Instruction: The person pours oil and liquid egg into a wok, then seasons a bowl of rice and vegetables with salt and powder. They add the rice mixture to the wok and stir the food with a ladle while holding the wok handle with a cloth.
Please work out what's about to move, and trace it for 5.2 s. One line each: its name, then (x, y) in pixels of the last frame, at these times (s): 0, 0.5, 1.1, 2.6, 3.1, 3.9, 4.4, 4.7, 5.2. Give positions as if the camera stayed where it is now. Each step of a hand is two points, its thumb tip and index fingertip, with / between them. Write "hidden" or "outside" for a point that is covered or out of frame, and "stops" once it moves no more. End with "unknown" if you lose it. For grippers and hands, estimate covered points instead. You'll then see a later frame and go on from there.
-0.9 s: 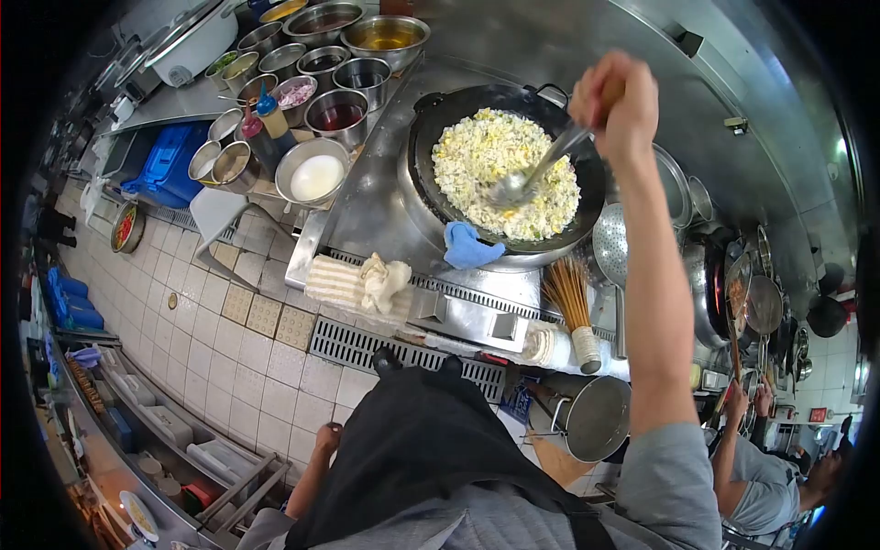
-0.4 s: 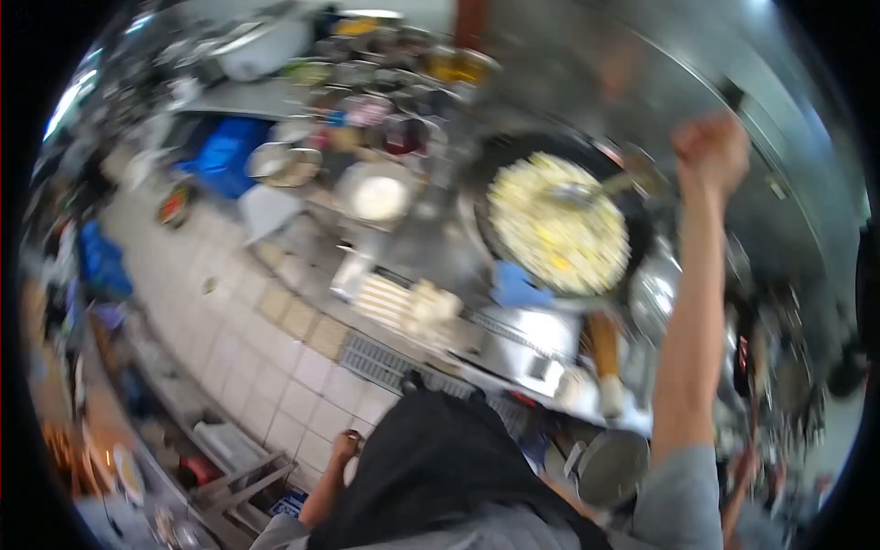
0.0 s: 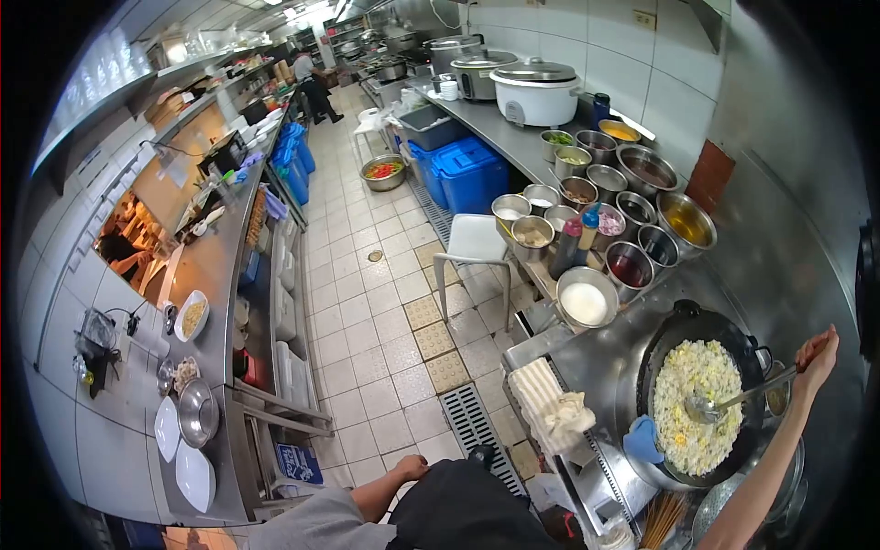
long metal ladle: (743, 396) (741, 378) (750, 378) (788, 394) (773, 428) (752, 441) (774, 443) (772, 440) (782, 445)
black wok: (701, 399) (701, 399) (701, 399) (701, 399) (701, 399) (700, 405) (662, 437) (679, 426) (670, 432)
blue cloth: (642, 440) (642, 440) (642, 440) (642, 440) (642, 440) (648, 456) (579, 511) (600, 488) (591, 505)
left hand: (429, 469)/(424, 468) (429, 463)/(425, 463) (432, 440)/(431, 439) (447, 449)/(444, 443) (555, 457)/(559, 450) (658, 475)/(648, 466) (608, 521)/(594, 509) (612, 512)/(603, 501) (617, 518)/(604, 504)
right hand: (834, 326)/(821, 339) (819, 286)/(806, 307) (821, 300)/(808, 319) (849, 330)/(831, 350) (834, 404)/(817, 411) unknown

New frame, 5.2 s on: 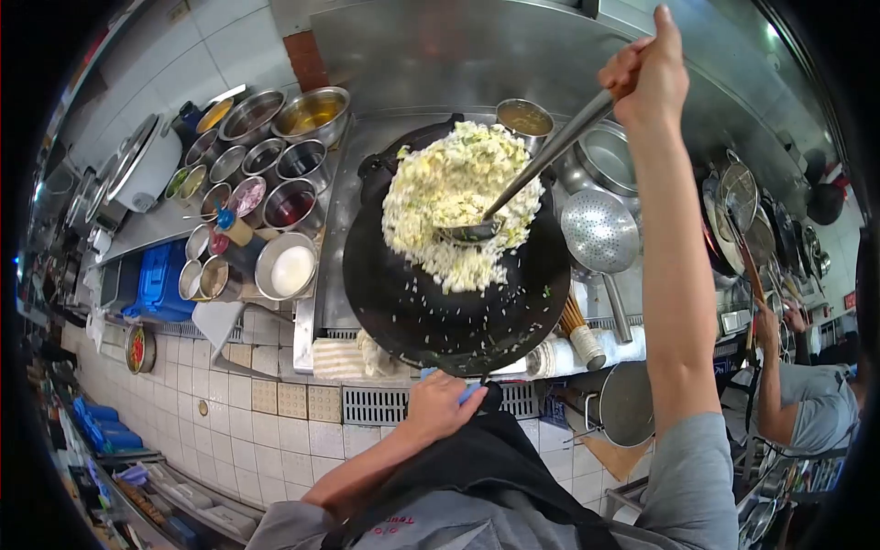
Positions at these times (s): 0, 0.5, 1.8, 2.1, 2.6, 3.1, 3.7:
long metal ladle: (536, 165) (548, 139) (483, 217) (532, 222) (514, 214) (504, 222) (496, 184)
black wok: (457, 258) (454, 220) (456, 204) (463, 208) (465, 214) (470, 213) (460, 213)
blue cloth: (463, 389) (456, 330) (463, 292) stops
left hand: (485, 381)/(461, 385) (470, 332)/(450, 338) (476, 294)/(459, 297) stops

